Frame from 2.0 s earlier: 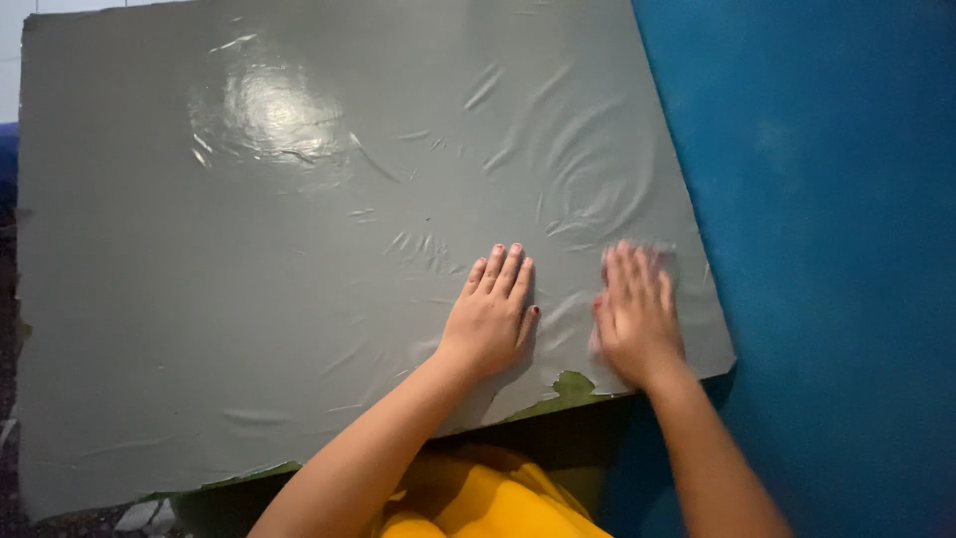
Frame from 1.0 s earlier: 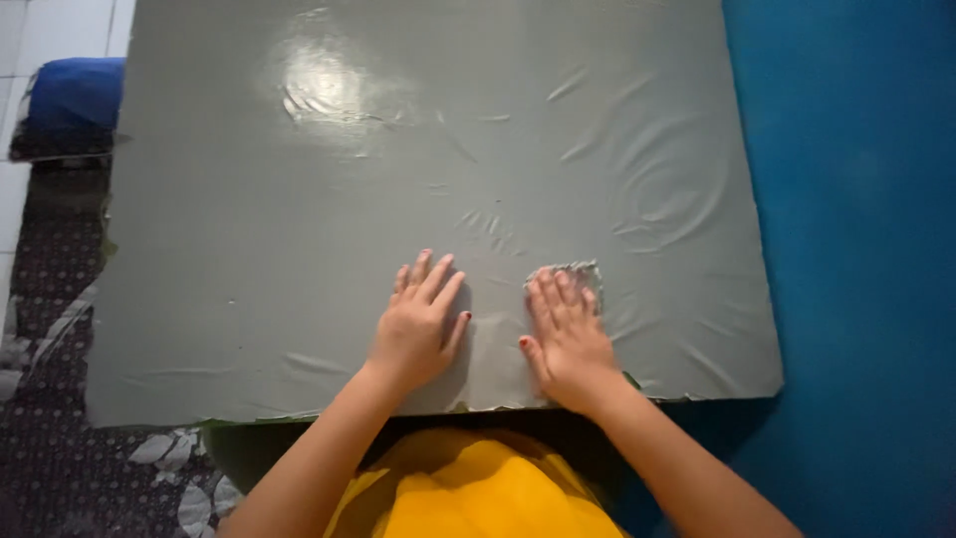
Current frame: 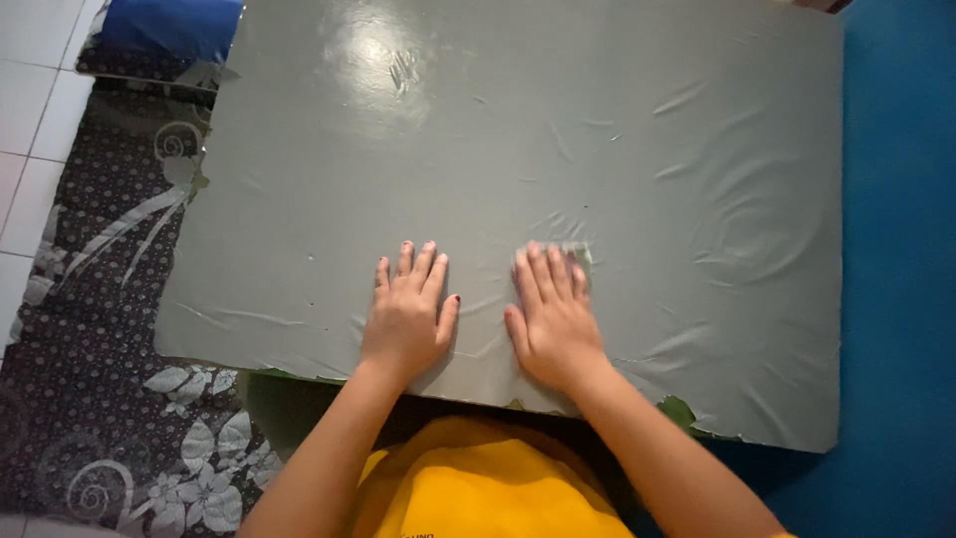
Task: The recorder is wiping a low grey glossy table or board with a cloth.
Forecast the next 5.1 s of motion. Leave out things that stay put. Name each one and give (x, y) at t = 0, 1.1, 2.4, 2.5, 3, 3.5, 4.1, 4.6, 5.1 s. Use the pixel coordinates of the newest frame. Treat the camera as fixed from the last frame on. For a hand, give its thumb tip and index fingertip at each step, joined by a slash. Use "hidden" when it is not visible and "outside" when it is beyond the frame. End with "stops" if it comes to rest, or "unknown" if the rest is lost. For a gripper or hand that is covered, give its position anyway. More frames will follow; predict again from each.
small grey-pink wiping cloth: (554, 287) (474, 252) (360, 233) (327, 244) (306, 250) (275, 286) (287, 208) (365, 202) (377, 284)
left hand: (452, 299)/(439, 258) (417, 299)/(411, 263) (285, 289)/(272, 265) (261, 290)/(249, 265) (222, 316)/(187, 277) (226, 318)/(185, 280) (230, 308)/(198, 272) (248, 301)/(238, 274) (303, 292)/(293, 278)
right hand: (509, 311)/(524, 257) (446, 279)/(442, 229) (335, 269)/(320, 221) (309, 287)/(290, 237) (300, 284)/(267, 246) (271, 326)/(237, 299) (270, 237)/(248, 195) (346, 223)/(327, 181) (369, 325)/(337, 285)

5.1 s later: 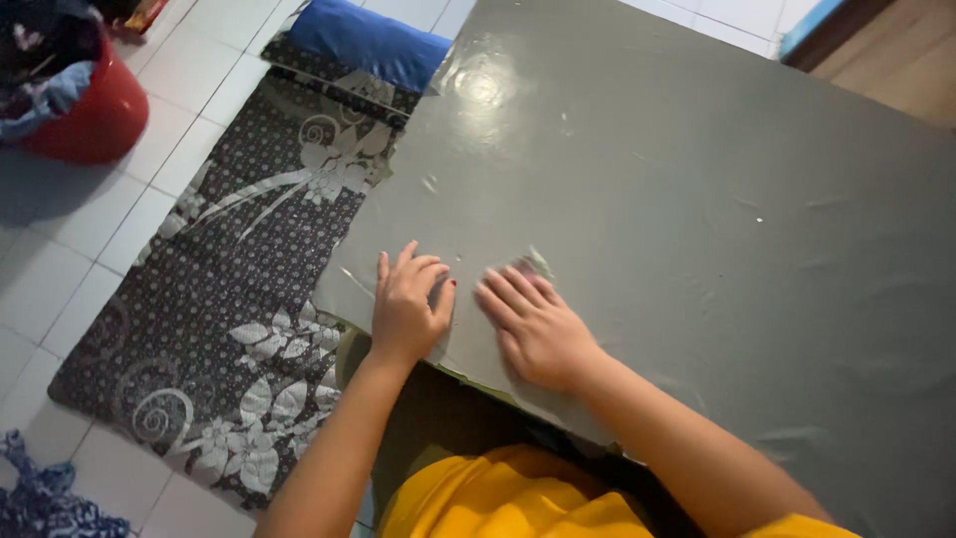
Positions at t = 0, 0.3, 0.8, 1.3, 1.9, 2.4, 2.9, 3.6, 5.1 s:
small grey-pink wiping cloth: (521, 294) (631, 252) (585, 289) (602, 217) (585, 214) (634, 291) (653, 296) (694, 269) (712, 286)
left hand: (448, 285)/(442, 269) (509, 287)/(504, 259) (528, 279)/(516, 237) (522, 280)/(513, 238) (521, 280)/(512, 240) (516, 280)/(507, 241) (592, 262)/(586, 255) (613, 285)/(612, 250) (613, 288)/(611, 252)
right hand: (505, 331)/(484, 286) (601, 265)/(602, 220) (562, 326)/(552, 276) (572, 226)/(578, 180) (557, 223)/(557, 183) (604, 305)/(611, 258) (620, 318)/(626, 268) (660, 275)/(680, 229) (677, 294)/(694, 248)

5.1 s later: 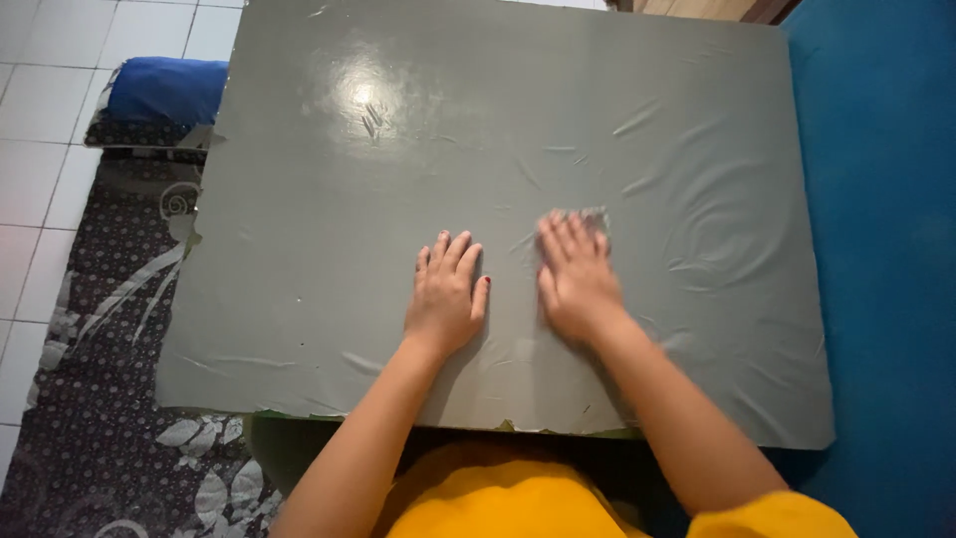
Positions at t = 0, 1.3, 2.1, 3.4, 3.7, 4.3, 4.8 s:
small grey-pink wiping cloth: (575, 253) (706, 244) (744, 254) (736, 284) (763, 220) (697, 287) (698, 216)
left hand: (484, 282)/(473, 248) (601, 313)/(601, 268) (614, 313)/(612, 267) (667, 327)/(670, 282) (665, 326)/(669, 283) (650, 308)/(661, 269) (557, 281)/(558, 245)
right hand: (547, 270)/(550, 221) (676, 237)/(695, 196) (717, 245)/(739, 205) (705, 292)/(709, 246) (739, 210)/(757, 171) (670, 301)/(671, 253) (678, 207)/(702, 173)

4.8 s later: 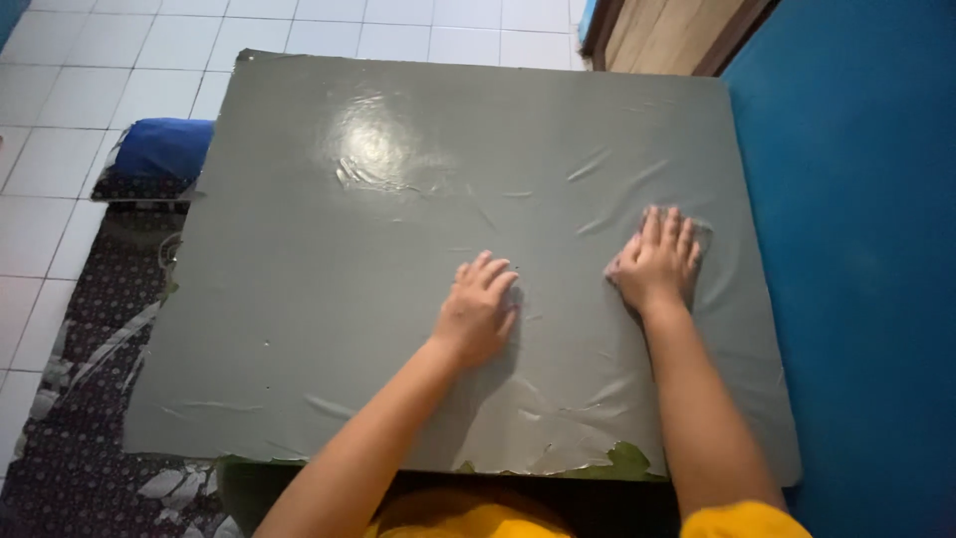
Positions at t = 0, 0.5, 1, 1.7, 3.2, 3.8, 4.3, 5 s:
small grey-pink wiping cloth: (656, 248) (579, 290) (657, 249) (561, 244) (465, 217) (447, 246) (431, 271) (415, 219)
left hand: (511, 311)/(511, 276) (490, 305)/(478, 266) (488, 306)/(477, 266) (482, 306)/(470, 268) (410, 301)/(395, 265) (410, 300)/(396, 263) (379, 280)/(369, 249) (333, 283)/(317, 257)
right hand: (635, 240)/(658, 207) (552, 303)/(554, 257) (635, 242)/(652, 207) (532, 241)/(544, 203) (442, 222)/(443, 183) (428, 262)/(420, 219) (417, 299)/(406, 254) (396, 231)/(393, 190)

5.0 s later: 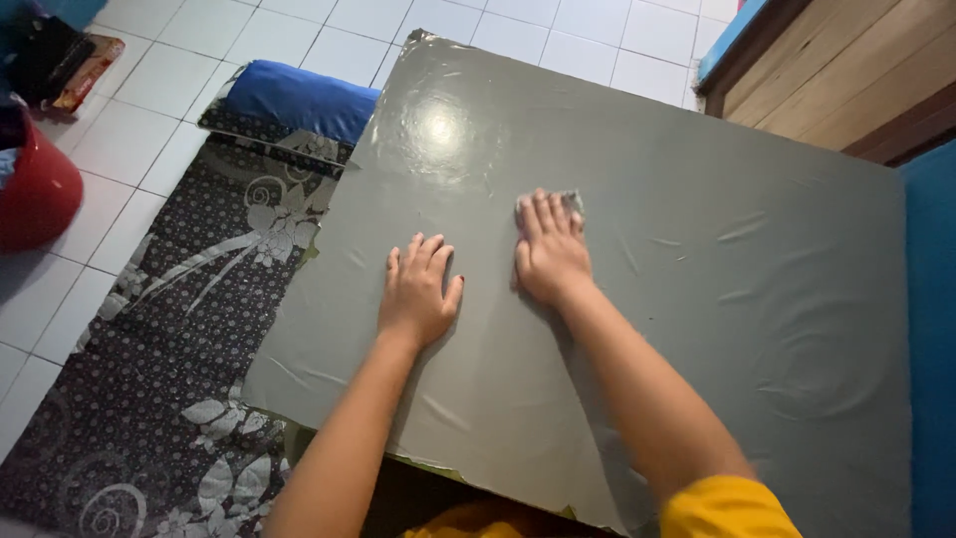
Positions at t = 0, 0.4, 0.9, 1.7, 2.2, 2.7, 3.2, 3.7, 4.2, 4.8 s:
small grey-pink wiping cloth: (550, 233) (521, 272) (500, 280) (498, 294) (487, 202) (433, 273) (419, 202) (441, 154) (441, 244) (565, 210)
left hand: (458, 281)/(446, 250) (458, 281)/(449, 253) (457, 282)/(448, 253) (451, 277)/(449, 250) (395, 263)/(383, 236) (389, 264)/(368, 228) (392, 261)/(368, 226) (393, 262)/(367, 228) (399, 254)/(375, 225) (398, 254)/(383, 226)
right hand: (527, 241)/(533, 198) (507, 293)/(498, 248) (485, 309)/(480, 263) (481, 321)/(472, 272) (465, 217)/(461, 169) (428, 306)/(401, 264) (408, 221)/(388, 184) (421, 165)/(412, 125) (426, 269)/(410, 231) (537, 219)/(538, 175)

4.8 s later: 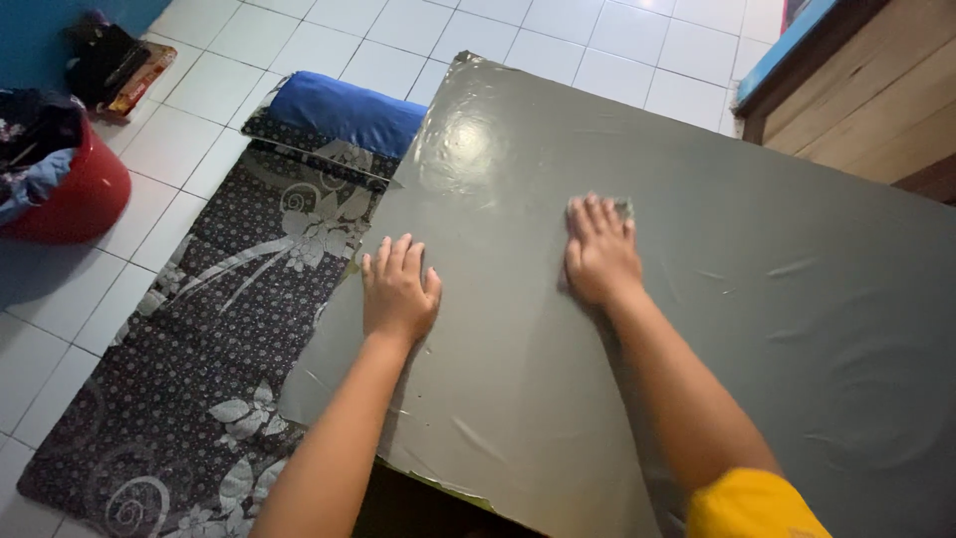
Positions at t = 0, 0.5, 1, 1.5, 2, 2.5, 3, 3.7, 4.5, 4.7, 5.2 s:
small grey-pink wiping cloth: (600, 239) (569, 303) (682, 282) (691, 238) (739, 301) (751, 331) (864, 313) (866, 302) (903, 258) (912, 221) (784, 252)
left hand: (431, 273)/(418, 244) (430, 270)/(421, 240) (603, 301)/(606, 256) (613, 305)/(606, 263) (613, 302)/(607, 261) (623, 298)/(619, 255) (701, 315)/(706, 271) (706, 321)/(707, 277) (712, 319)/(713, 274) (712, 317)/(712, 272) (708, 313)/(711, 272)
right hand: (571, 246)/(574, 202) (553, 325)/(538, 280) (657, 281)/(669, 239) (671, 239)/(685, 195) (713, 305)/(720, 258) (725, 337)/(734, 291) (840, 301)/(864, 265) (840, 299)/(859, 257) (879, 253)/(897, 214) (895, 205)/(917, 176) (754, 255)/(778, 212)

